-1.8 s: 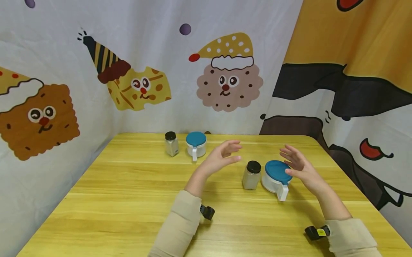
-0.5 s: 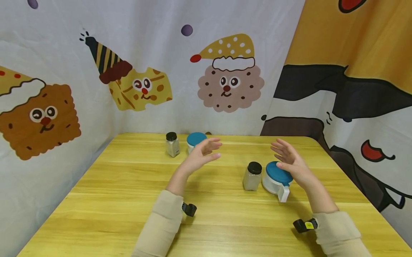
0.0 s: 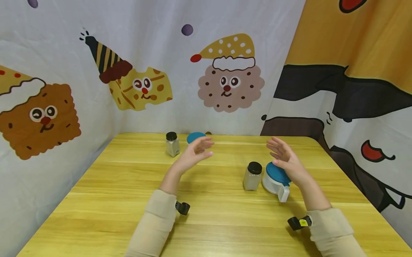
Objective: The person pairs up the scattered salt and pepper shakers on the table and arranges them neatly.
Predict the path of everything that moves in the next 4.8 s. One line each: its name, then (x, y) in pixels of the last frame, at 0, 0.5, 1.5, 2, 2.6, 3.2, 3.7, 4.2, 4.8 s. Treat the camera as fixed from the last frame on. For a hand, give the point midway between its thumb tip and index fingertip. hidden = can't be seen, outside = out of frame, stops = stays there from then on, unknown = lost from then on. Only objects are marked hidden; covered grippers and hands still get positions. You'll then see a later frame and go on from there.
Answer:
left hand: (213, 145) (204, 143) (188, 137) (181, 135) (175, 133) (171, 132) (169, 132) stops
right hand: (273, 148) (269, 144) (261, 140) (256, 138) (250, 135) (242, 134) (235, 135) (228, 137) (219, 137)

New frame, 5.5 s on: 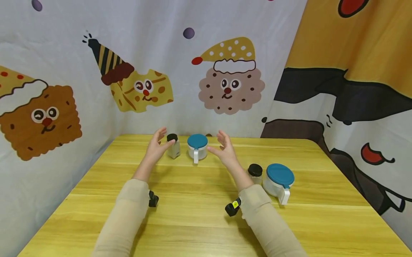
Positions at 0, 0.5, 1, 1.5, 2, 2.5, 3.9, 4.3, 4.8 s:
right hand: (214, 138) (211, 140) (208, 141) (205, 141) (204, 141) (202, 141) stops

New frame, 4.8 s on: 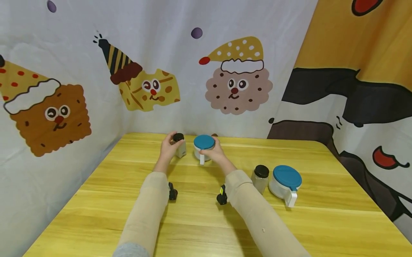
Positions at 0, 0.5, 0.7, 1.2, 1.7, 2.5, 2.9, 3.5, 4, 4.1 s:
white seasoning pot with blue lid: (204, 148) (204, 149) (204, 149) (205, 150) (203, 151) (205, 152) (206, 153) (206, 153) stops
right hand: (207, 143) (207, 144) (207, 145) (207, 145) (206, 146) (207, 147) (208, 148) (208, 149) stops

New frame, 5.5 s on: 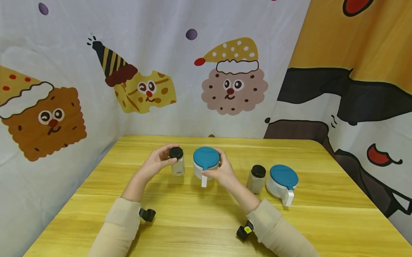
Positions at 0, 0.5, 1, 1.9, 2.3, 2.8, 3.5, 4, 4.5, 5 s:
glass shaker with black cap: (177, 161) (177, 163) (178, 165) (180, 171) (180, 172) (180, 173) stops
white seasoning pot with blue lid: (207, 164) (207, 167) (207, 170) (207, 175) (207, 176) (206, 178) stops
left hand: (179, 153) (179, 155) (180, 157) (182, 163) (183, 164) (183, 166) (183, 167) stops
right hand: (208, 160) (208, 164) (208, 167) (209, 172) (209, 173) stops

